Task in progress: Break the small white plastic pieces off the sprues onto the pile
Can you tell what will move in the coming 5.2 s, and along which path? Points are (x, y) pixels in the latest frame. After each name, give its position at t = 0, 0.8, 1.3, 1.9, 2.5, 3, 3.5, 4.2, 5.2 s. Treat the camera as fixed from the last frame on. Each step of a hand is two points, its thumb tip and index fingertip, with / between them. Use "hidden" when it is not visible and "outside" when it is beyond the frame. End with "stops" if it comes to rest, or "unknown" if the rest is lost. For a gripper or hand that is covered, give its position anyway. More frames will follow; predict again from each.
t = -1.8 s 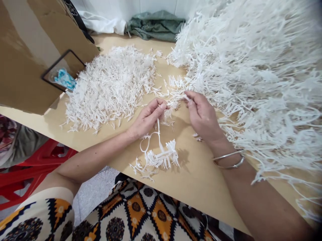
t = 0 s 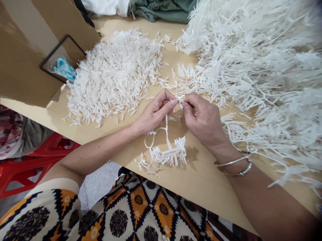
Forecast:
white branched plastic sprue: (166, 143) (166, 139) (166, 128) (168, 123) (173, 119) (153, 91) (148, 111) (141, 150) (158, 138)
left hand: (182, 100)/(173, 105) (171, 91)/(169, 101) (156, 78)/(157, 87) (155, 82)/(160, 83) (155, 79)/(164, 79) (124, 63)/(128, 53) (134, 68)/(135, 62) (177, 131)/(178, 132) (172, 102)/(174, 106)
right hand: (182, 104)/(184, 111) (193, 96)/(189, 88) unknown

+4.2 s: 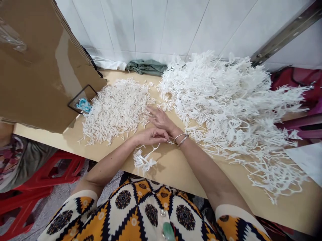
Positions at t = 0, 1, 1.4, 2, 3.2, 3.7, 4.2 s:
white branched plastic sprue: (145, 157) (155, 148) (161, 130) (163, 121) (164, 118) (164, 132) (163, 133)
left hand: (167, 141)/(167, 142) (161, 123)/(162, 125) (157, 108)/(157, 108) (152, 102)/(147, 97) (165, 108)/(162, 110) (165, 128)/(161, 119) (167, 124)/(163, 127)
right hand: (149, 117)/(146, 108) (165, 112)/(159, 105) (169, 108)/(165, 107) (168, 116)/(167, 111) (176, 113)/(178, 113) (180, 151)/(179, 138) (198, 135)/(198, 126)

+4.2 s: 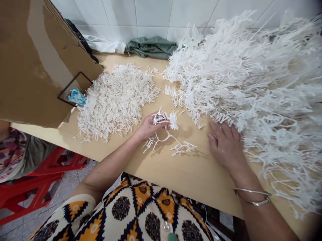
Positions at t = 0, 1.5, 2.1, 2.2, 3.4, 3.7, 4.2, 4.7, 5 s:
left hand: (172, 121)/(167, 124) (172, 125)/(164, 124) (172, 129)/(167, 127) (173, 129)/(168, 127) (173, 132)/(169, 131) (177, 133)/(171, 131) (176, 134)/(171, 132) (175, 133)/(171, 133) (177, 130)/(171, 129)
right hand: (209, 134)/(210, 122) (178, 127)/(182, 119) (174, 128)/(178, 121) (174, 129)/(176, 119) (176, 129)/(175, 128) (182, 122)/(181, 117) (175, 131)/(174, 126) (177, 127)/(176, 126) (185, 121)/(182, 117)

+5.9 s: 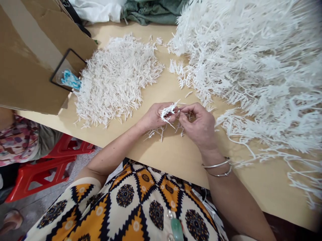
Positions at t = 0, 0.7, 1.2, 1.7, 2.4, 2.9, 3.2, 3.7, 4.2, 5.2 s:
white branched plastic sprue: (168, 118) (168, 119) (167, 116) (168, 117) (169, 117) (166, 115) (167, 115) (167, 115) (163, 111) (164, 110)
left hand: (178, 117)/(174, 116) (183, 119)/(176, 117) (184, 113)/(175, 113) (184, 117)/(177, 114) (184, 118)/(177, 116) (184, 113)/(176, 112) (183, 114)/(177, 112) (184, 116)/(176, 114) (181, 104)/(172, 106) (172, 102)/(171, 108)
right hand: (180, 115)/(181, 114) (191, 102)/(190, 102) (182, 114)/(182, 111) (182, 115)/(182, 112) (193, 102)/(191, 98) (183, 113)/(183, 109) (184, 113)/(188, 110) (186, 106)/(188, 106) (183, 105)/(179, 96) (193, 96)/(185, 92)

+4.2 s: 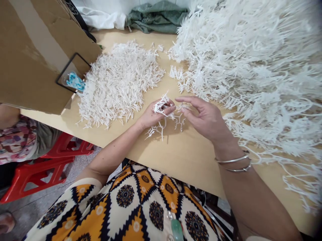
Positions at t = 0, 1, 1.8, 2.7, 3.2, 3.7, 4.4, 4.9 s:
left hand: (181, 108)/(172, 109) (172, 105)/(171, 111) (178, 106)/(176, 105) (177, 105)/(172, 105) (177, 109)/(173, 109) (176, 111)/(173, 109) (174, 108)/(169, 110) (176, 107)/(168, 108)
right hand: (183, 108)/(179, 100) (192, 100)/(185, 97) (182, 105)/(183, 105) (180, 109)/(180, 106) (183, 106)/(184, 106) (181, 105)/(186, 104) (188, 103)/(189, 98) (187, 103)/(187, 96)

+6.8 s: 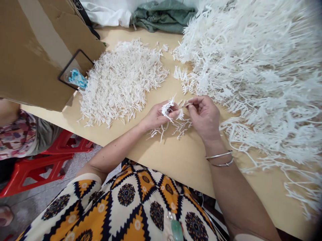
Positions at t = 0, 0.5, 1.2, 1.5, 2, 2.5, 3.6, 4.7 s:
left hand: (184, 116)/(175, 114) (183, 113)/(176, 112) (181, 116)/(177, 116) (182, 108)/(174, 108) (183, 111)/(176, 112) (181, 111)/(176, 112) (182, 110)/(175, 111) (174, 101)/(172, 112)
right hand: (187, 106)/(188, 101) (181, 112)/(181, 110) (190, 104)/(189, 102) (191, 103)/(188, 96) (183, 111)/(183, 111) (194, 100)/(193, 99) (183, 112)/(181, 111) (186, 106)/(183, 100)

